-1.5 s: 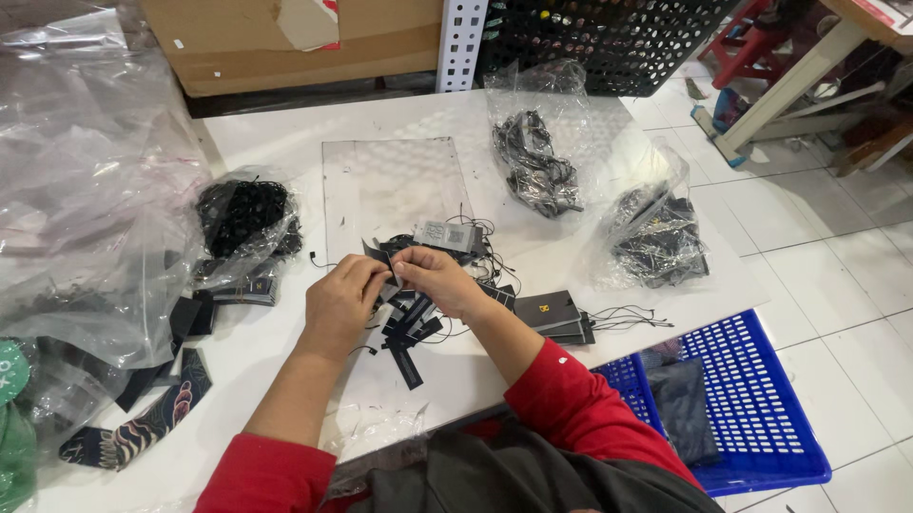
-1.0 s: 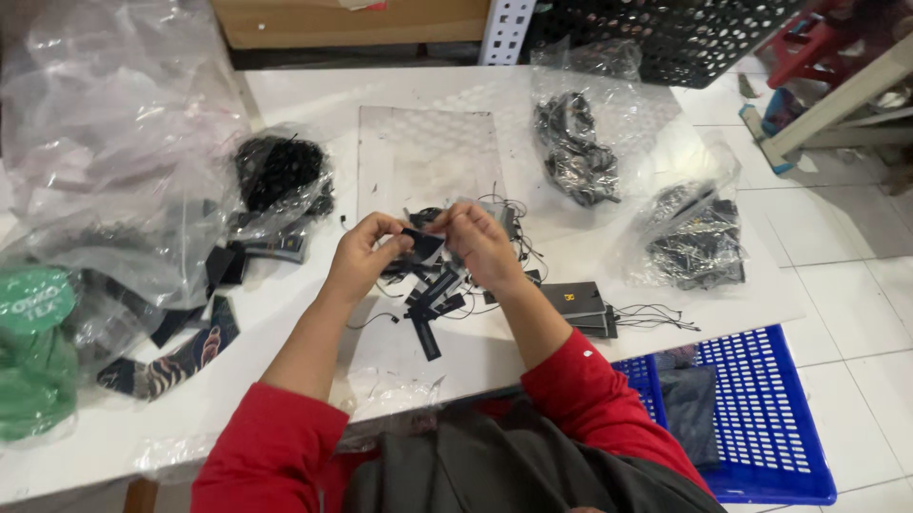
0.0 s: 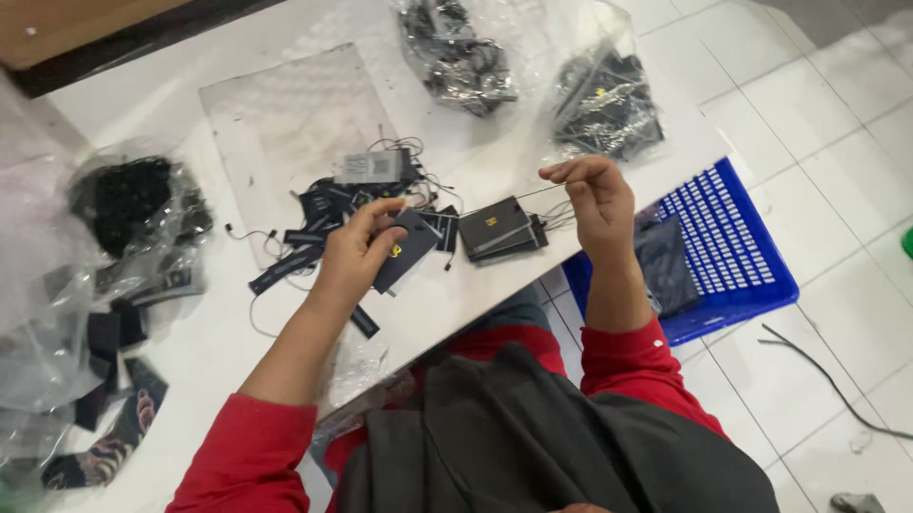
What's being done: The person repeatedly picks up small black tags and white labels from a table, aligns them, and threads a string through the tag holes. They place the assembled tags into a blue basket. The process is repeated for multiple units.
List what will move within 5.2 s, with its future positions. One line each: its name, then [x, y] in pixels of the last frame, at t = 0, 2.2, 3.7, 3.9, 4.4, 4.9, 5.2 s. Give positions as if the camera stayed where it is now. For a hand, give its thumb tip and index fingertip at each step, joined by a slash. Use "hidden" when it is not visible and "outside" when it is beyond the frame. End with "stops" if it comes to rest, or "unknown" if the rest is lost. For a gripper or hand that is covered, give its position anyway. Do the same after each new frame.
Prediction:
black hang tag with gold logo and string: [404, 249] [478, 198] [475, 190] stops
black printed hang tag set with gold logo: [439, 229] hidden [403, 193] [392, 206] [392, 164] [367, 195] [367, 195]
white U-logo tag with black backing: hidden hidden hidden hidden [323, 175] [337, 167] [363, 146]
left hand: [399, 234]/[398, 208] [478, 215]/[476, 204] [327, 213]/[318, 192] [354, 221]/[347, 188] [303, 181]/[306, 177] [292, 184]/[288, 174] [290, 180]/[273, 158]
right hand: [573, 181]/[570, 179] [574, 353]/[586, 335] [417, 206]/[413, 173] [400, 204]/[395, 192] [401, 167]/[400, 153] [383, 170]/[375, 152] [409, 148]/[407, 141]

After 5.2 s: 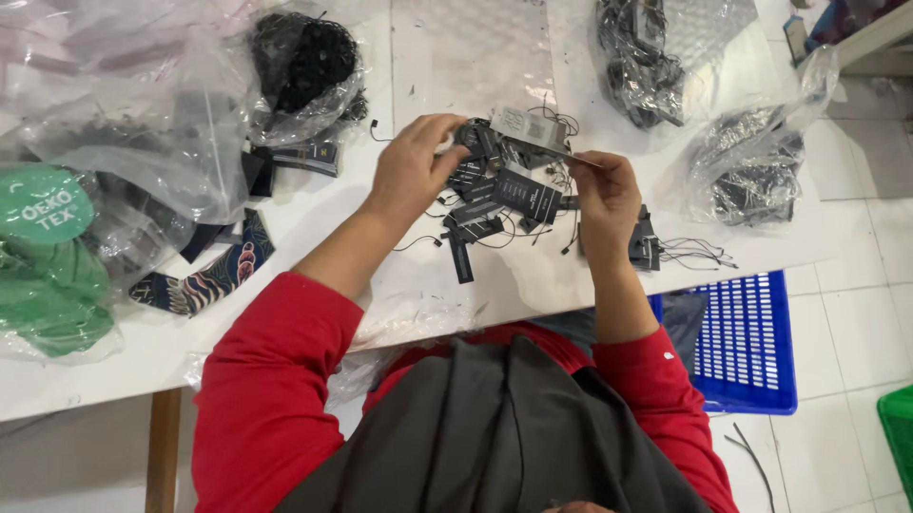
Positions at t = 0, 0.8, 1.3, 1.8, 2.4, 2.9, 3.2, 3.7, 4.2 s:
white U-logo tag with black backing: [535, 145] [492, 126] [478, 157] [439, 58] [419, 90] [406, 111] [397, 105] [405, 106] [408, 96]
left hand: [466, 151]/[461, 122] [447, 147]/[445, 137] [447, 164]/[441, 138] [389, 90]/[380, 60] [384, 109]/[390, 98] [389, 135]/[394, 132] [383, 138]/[388, 130] [391, 139]/[396, 135] [392, 132]/[403, 115]
right hand: [579, 169]/[582, 162] [506, 176]/[496, 180] [489, 211]/[483, 199] [467, 233]/[463, 224] [476, 226]/[473, 215] [471, 227]/[471, 205] [467, 227]/[470, 202] [471, 225]/[473, 200] [475, 218]/[477, 196]

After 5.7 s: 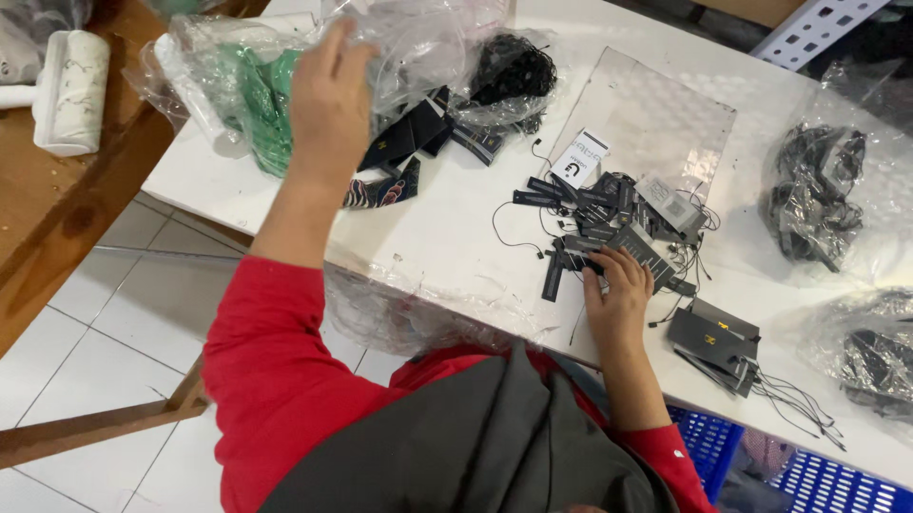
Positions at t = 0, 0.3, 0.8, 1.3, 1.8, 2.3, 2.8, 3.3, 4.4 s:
black printed hang tag set with gold logo: [643, 256] [643, 256] [643, 256] [643, 256] [643, 256] [643, 256] [643, 256] [631, 254] [618, 263]
large clear plastic bag: [399, 50] [451, 64] stops
clear bag of black strings: [509, 71] [509, 71] [509, 71] [521, 62] [538, 77] stops
left hand: [356, 75]/[366, 58] [419, 157]/[413, 99] [447, 161]/[452, 99] [539, 127]/[560, 108] [571, 174]/[581, 156] [610, 247]/[635, 235] [609, 241]/[628, 233] [607, 228]/[625, 213] [602, 258]/[636, 228]
right hand: [587, 272]/[593, 258] [586, 273]/[593, 258] [585, 271]/[592, 257] [586, 273]/[593, 258] [595, 273]/[603, 257] [636, 268]/[645, 256] [639, 267]/[648, 255] [685, 269]/[698, 258] [634, 267]/[652, 256]

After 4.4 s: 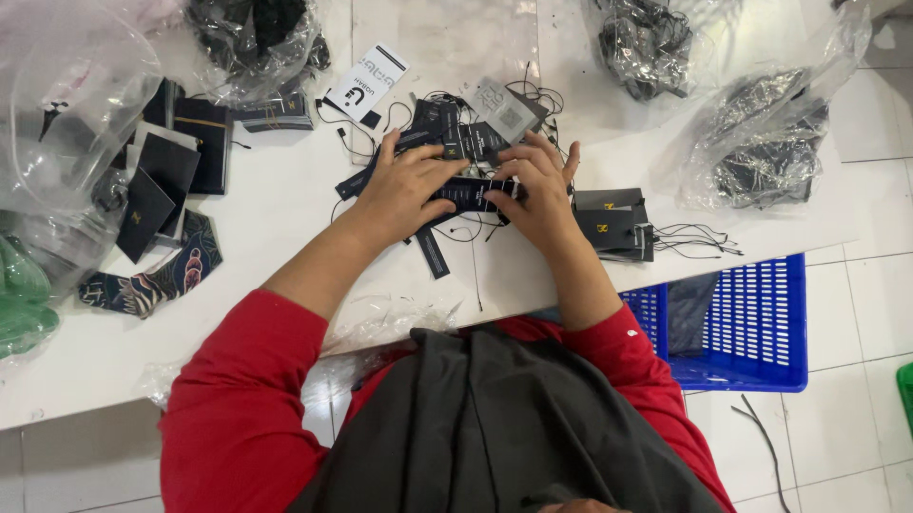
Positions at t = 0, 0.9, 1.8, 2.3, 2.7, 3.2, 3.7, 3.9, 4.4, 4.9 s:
black printed hang tag set with gold logo: [475, 194] [476, 166] [475, 141] [487, 157] [496, 163] [499, 138] [548, 121] [548, 122] [551, 122] [544, 131]
left hand: [451, 210]/[466, 163] [445, 182]/[450, 159] [427, 158]/[428, 134] [453, 196]/[477, 177] [459, 203]/[485, 184] [478, 208]/[484, 175] [459, 218]/[460, 218] [452, 224]/[453, 222] [349, 127]/[342, 133] [188, 195]/[178, 188]
right hand: [489, 197]/[498, 179] [524, 165]/[520, 161] [538, 152]/[537, 151] [537, 157]/[536, 162] [535, 155]/[536, 160] [541, 137]/[537, 127] [593, 121]/[589, 113] [593, 121]/[589, 113] [595, 123]/[594, 112] [585, 131]/[581, 125]

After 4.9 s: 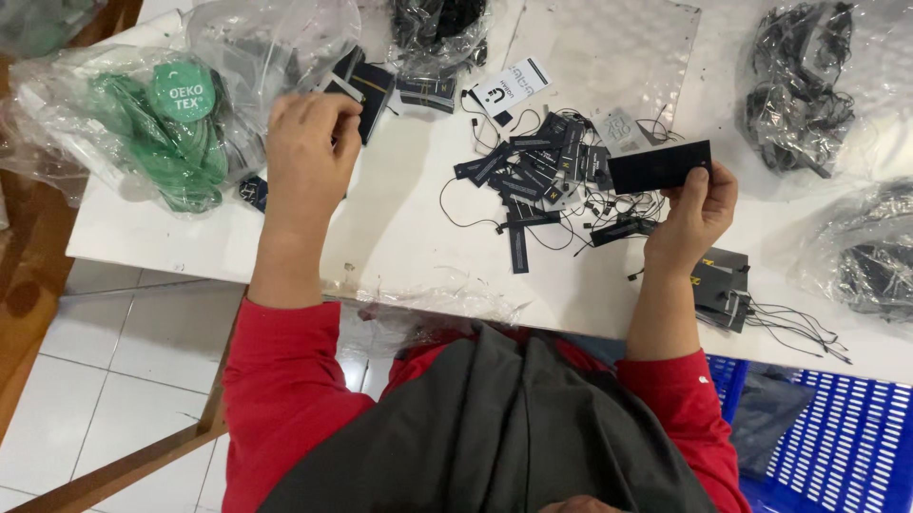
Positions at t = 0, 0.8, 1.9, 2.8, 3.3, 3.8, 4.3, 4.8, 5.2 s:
black printed hang tag set with gold logo: [659, 167] [656, 164] [653, 166] [654, 165] [638, 161] [629, 163] [641, 161] stops
thin black tag string: [448, 215] [446, 217] [423, 246] [410, 253] [413, 256] hidden hidden hidden hidden
left hand: [354, 120]/[351, 111] [433, 218]/[434, 214] [440, 191]/[440, 187] [418, 194]/[418, 197] [414, 198]/[412, 196] [547, 174]/[546, 166] [637, 153]/[649, 138] stops
right hand: [703, 171]/[701, 165] [699, 170]/[696, 163] [696, 168]/[695, 162] [697, 168]/[694, 161] [680, 163]/[682, 155] [669, 161]/[671, 152] [641, 168]/[647, 155] [629, 172]/[640, 153] [628, 166]/[644, 151]

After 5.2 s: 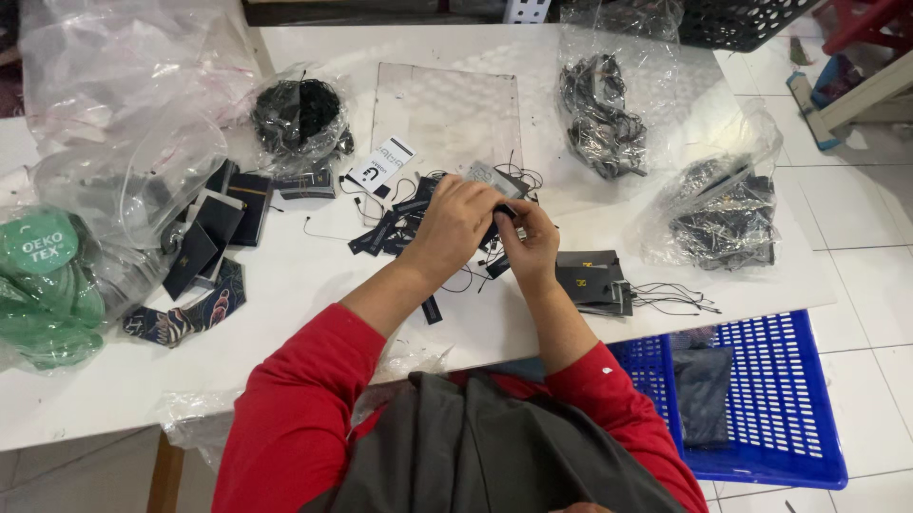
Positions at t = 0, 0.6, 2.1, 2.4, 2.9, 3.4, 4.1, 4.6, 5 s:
black printed hang tag set with gold logo: [501, 217] [498, 215] [500, 242] [508, 236] [551, 259] [591, 269] [563, 284] stops
gray QR label and black tag bunch: [495, 178] [495, 178] [495, 178] [495, 178] [495, 178] [495, 178] [495, 178] [500, 168] [455, 202]
thin black tag string: hidden hidden [516, 211] [541, 217] [586, 228] [686, 275] [663, 293] stops
left hand: [493, 208]/[497, 197] [491, 202]/[492, 195] [511, 213]/[508, 202] [503, 209]/[508, 187] [535, 236]/[548, 202] [586, 252]/[603, 234] [415, 237]/[419, 212] [399, 209]/[398, 202] [427, 208]/[417, 182]
right hand: [498, 217]/[504, 203] [498, 218]/[498, 199] [513, 212]/[510, 205] [530, 211]/[528, 211] [623, 226]/[618, 221] [755, 292]/[758, 289] [553, 216]/[554, 201] [504, 178]/[512, 167] [468, 211]/[467, 205]

